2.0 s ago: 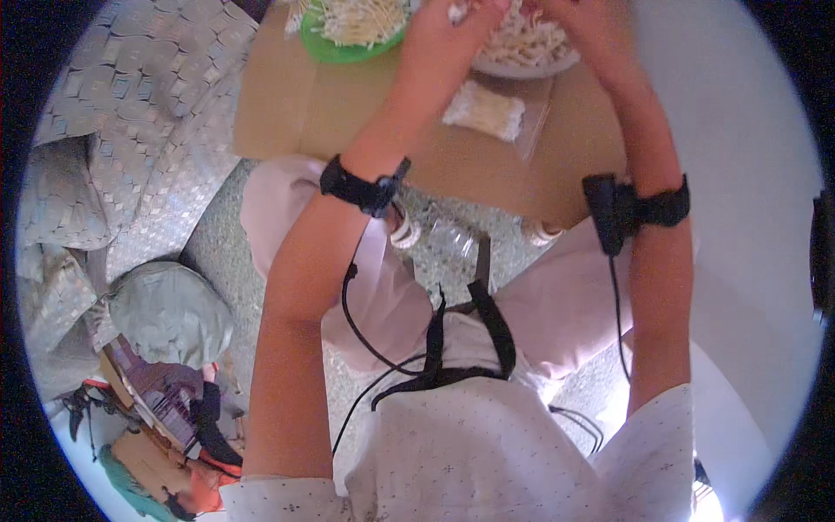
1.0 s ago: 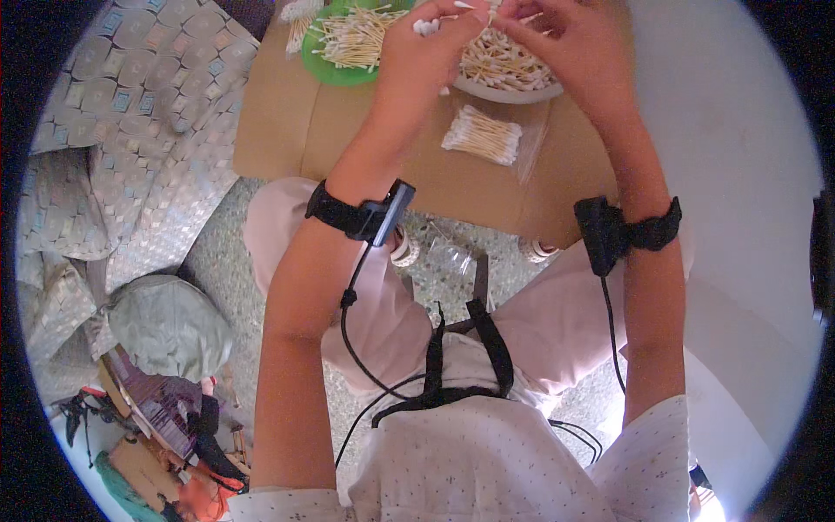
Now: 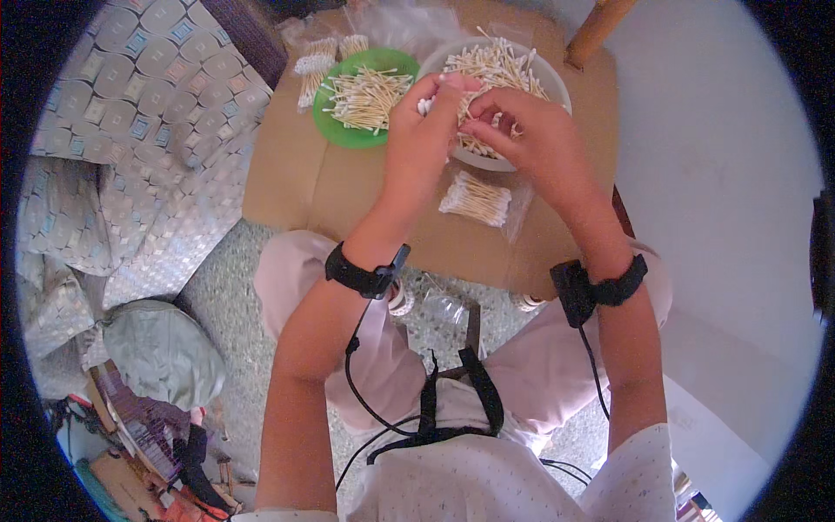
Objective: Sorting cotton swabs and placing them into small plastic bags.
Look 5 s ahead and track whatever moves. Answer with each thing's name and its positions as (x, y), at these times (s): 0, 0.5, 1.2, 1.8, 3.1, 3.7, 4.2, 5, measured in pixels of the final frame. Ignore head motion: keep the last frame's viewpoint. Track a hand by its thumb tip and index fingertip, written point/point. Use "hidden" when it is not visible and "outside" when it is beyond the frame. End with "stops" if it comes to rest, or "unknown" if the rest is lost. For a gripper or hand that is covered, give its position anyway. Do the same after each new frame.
bunch of cotton swabs: (429, 111) (411, 109) (414, 110) (410, 110) (415, 111) (424, 109) (421, 105) (406, 110)
left hand: (467, 84)/(477, 92) (430, 69)/(441, 80) (423, 77)/(439, 68) (432, 88)/(430, 73) (466, 93)/(464, 98) (468, 91)/(465, 99) (464, 88)/(472, 92) (425, 75)/(438, 69)
right hand: (473, 126)/(479, 118) (469, 125)/(469, 122) (460, 141)/(462, 126) (507, 109)/(511, 75) (491, 101)/(495, 94) (467, 122)/(471, 120) (490, 95)/(491, 92) (453, 145)/(453, 129)

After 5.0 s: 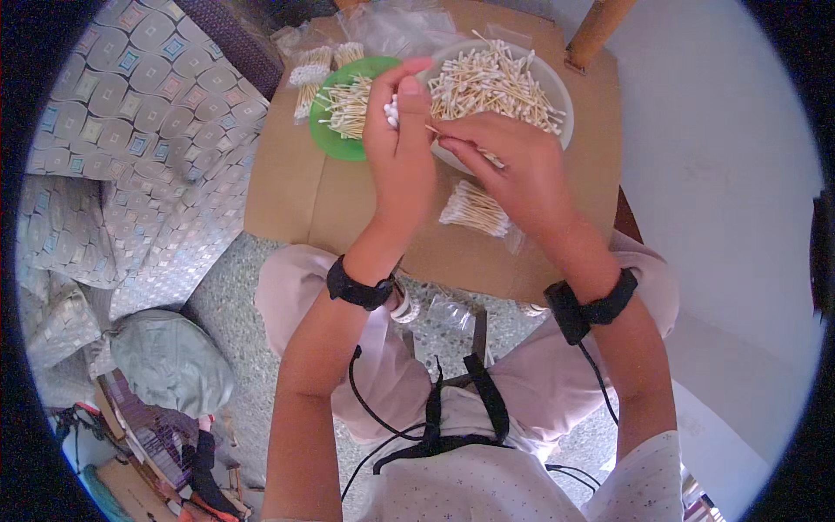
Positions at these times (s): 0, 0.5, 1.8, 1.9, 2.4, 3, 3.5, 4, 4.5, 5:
bunch of cotton swabs: (402, 120) (421, 133) (420, 166) (428, 170) (443, 183) (480, 102) (531, 91) (542, 100) (570, 73) (605, 89)
left hand: (419, 83)/(433, 76) (398, 75)/(431, 68) (388, 72)/(472, 71) (399, 79)/(481, 81) (465, 116)/(495, 122) (455, 114)/(467, 114) (449, 144)/(452, 137) (490, 114)/(476, 111) (535, 106)/(526, 113) (546, 111)/(537, 108)
right hand: (452, 155)/(451, 138) (433, 164)/(447, 134) (435, 177)/(438, 177) (441, 180)/(442, 181) (441, 188)/(432, 211) (477, 123)/(460, 130) (515, 93)/(510, 114) (515, 111)/(519, 97) (557, 77)/(540, 71) (587, 84)/(571, 71)

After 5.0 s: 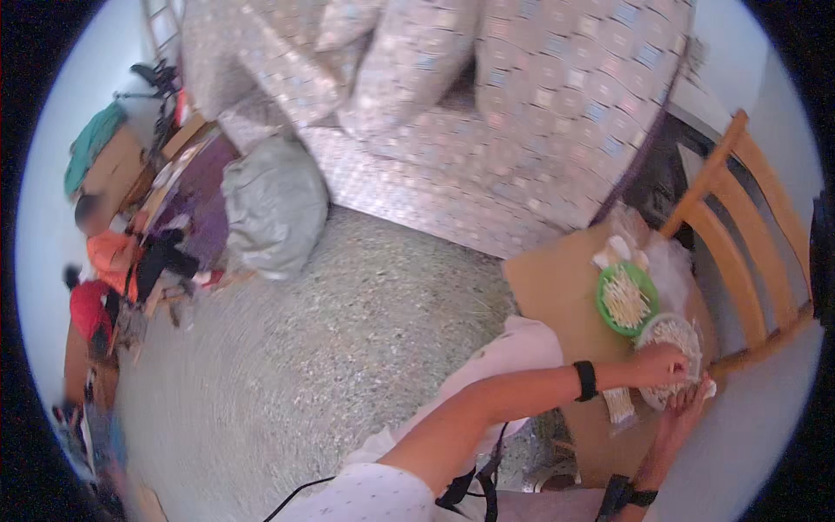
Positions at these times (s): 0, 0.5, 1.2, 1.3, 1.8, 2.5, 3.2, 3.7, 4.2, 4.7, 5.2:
bunch of cotton swabs: (706, 390) (700, 381) (701, 382) (698, 382) (695, 383) (678, 378) (674, 373) (684, 380) (679, 374) (677, 369) (689, 380)
left hand: (679, 378)/(675, 373) (675, 366)/(672, 366) (628, 286)/(628, 276) (625, 290)/(629, 277) (636, 350)/(638, 346) (634, 354)/(637, 351) (672, 343)/(671, 340) (663, 366)/(658, 369) (670, 338)/(665, 340) (668, 335)/(663, 334) (672, 352)/(670, 350)
right hand: (702, 380)/(700, 369) (697, 371)/(688, 360) (697, 368)/(688, 363) (695, 369)/(686, 366) (693, 374)/(680, 371) (672, 371)/(659, 370) (671, 361)/(661, 360) (682, 363)/(675, 362) (676, 361)/(667, 360) (671, 357)/(661, 355) (686, 366)/(676, 356)

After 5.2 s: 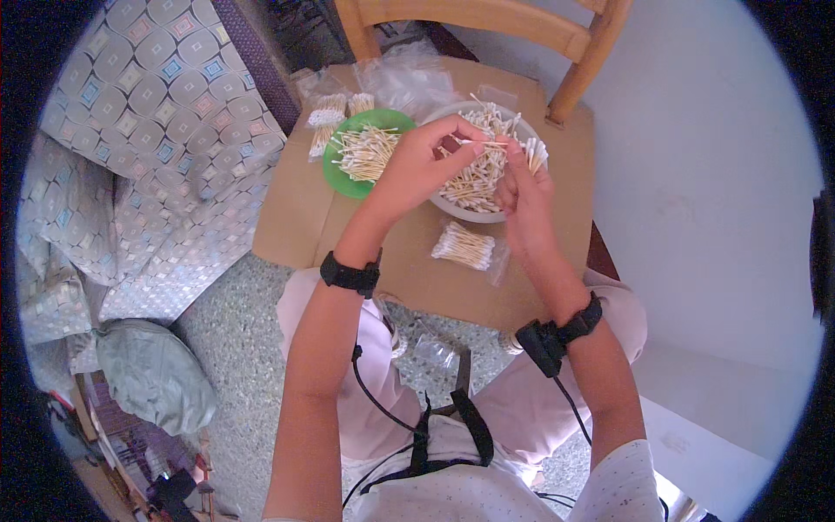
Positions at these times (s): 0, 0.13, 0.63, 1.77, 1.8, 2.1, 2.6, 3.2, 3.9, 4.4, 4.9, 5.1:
bunch of cotton swabs: (535, 157) (538, 156) (546, 159) hidden hidden hidden hidden (487, 181) (518, 199) (559, 191) (535, 184) (531, 180)
green bowl of cotton swabs: (369, 154) (369, 154) (369, 154) (369, 154) (369, 154) (369, 154) (369, 154) (369, 154) (380, 157) (414, 184) stops
white bowl of cotton swabs: (479, 161) (479, 161) (479, 161) (479, 161) (479, 161) (479, 161) (479, 161) (478, 160) (489, 161) (524, 180) stops
left hand: (479, 152)/(478, 149) (481, 152)/(482, 148) (502, 181)/(495, 171) (494, 224)/(521, 158) (495, 224)/(521, 157) (492, 223)/(520, 147) (495, 222)/(521, 163) (470, 197)/(487, 131) (388, 195)/(397, 184) (430, 227)/(439, 213) (456, 234)/(461, 210) (466, 231)/(473, 209)
right hand: (515, 148)/(494, 147) (517, 146)/(500, 144) (534, 148)/(509, 164) (483, 169)/(471, 185) (483, 168)/(470, 185) (479, 169)/(473, 189) (484, 166)/(484, 182) (477, 189)/(486, 174) (511, 222)/(521, 196) (540, 206)/(550, 202) (523, 197)/(526, 182) (521, 193)/(522, 176)

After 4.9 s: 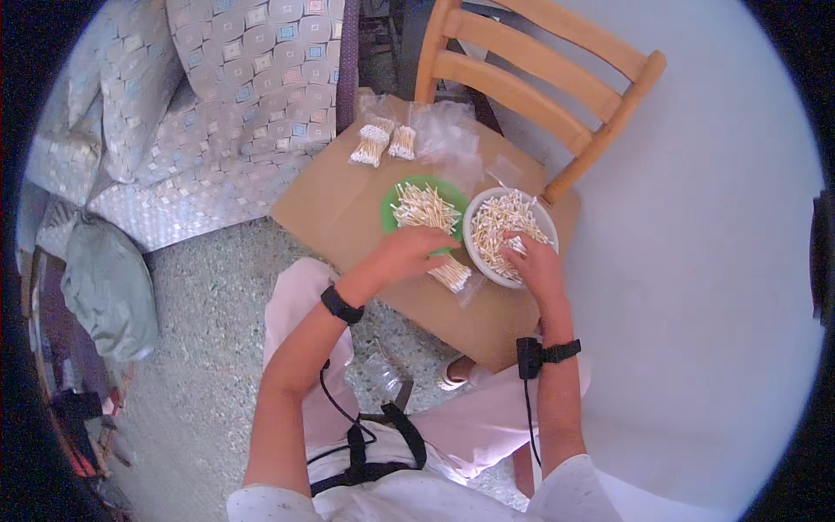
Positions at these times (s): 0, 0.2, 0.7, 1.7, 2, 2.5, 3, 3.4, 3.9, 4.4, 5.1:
bunch of cotton swabs: (518, 245) (516, 241) (531, 248) (501, 234) (512, 230) (520, 243) (532, 255) (521, 235) (488, 244) (512, 231) (506, 237)
left hand: (445, 262)/(454, 246) (454, 262)/(465, 247) (463, 253)/(467, 243) (471, 242)/(472, 237) (464, 223)/(462, 217) (477, 252)/(475, 247) (482, 256)/(475, 249) (477, 249)/(475, 241) (461, 223)/(461, 222) (465, 231)/(466, 229) (477, 258)/(470, 245)
right hand: (505, 252)/(511, 242) (505, 249)/(510, 237) (510, 246)/(513, 239) (481, 239)/(486, 235) (491, 234)/(500, 232) (499, 240)/(503, 237) (505, 251)/(507, 248) (493, 227)/(497, 224) (467, 242)/(472, 237) (487, 221)/(484, 226) (511, 214)/(493, 231)

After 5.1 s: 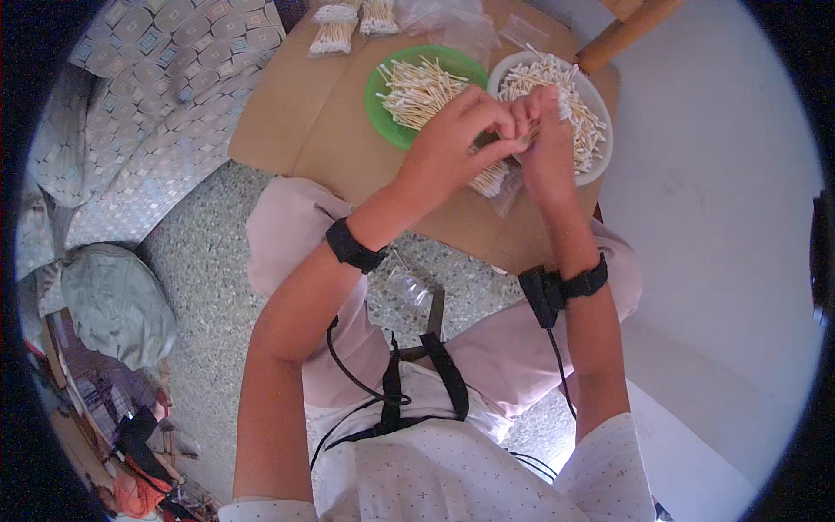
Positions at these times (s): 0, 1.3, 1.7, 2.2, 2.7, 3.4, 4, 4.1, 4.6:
bunch of cotton swabs: (551, 120) (597, 110) (577, 112) (562, 119) (574, 116) (577, 114) (566, 113) (557, 112) (530, 136)
left hand: (514, 152)/(502, 133) (515, 155)/(534, 114) (504, 144)/(528, 107) (502, 135)/(496, 122) (492, 116)/(487, 110) (502, 116)/(496, 105) (501, 121)/(492, 112) (501, 122)/(493, 111) (517, 144)/(501, 134)
right hand: (554, 88)/(530, 113) (561, 103)/(562, 102) (556, 103)/(564, 104) (521, 111)/(526, 103) (536, 108)/(535, 104) (539, 102)/(533, 102) (533, 101)/(518, 97) (527, 103)/(507, 104) (542, 103)/(522, 124)

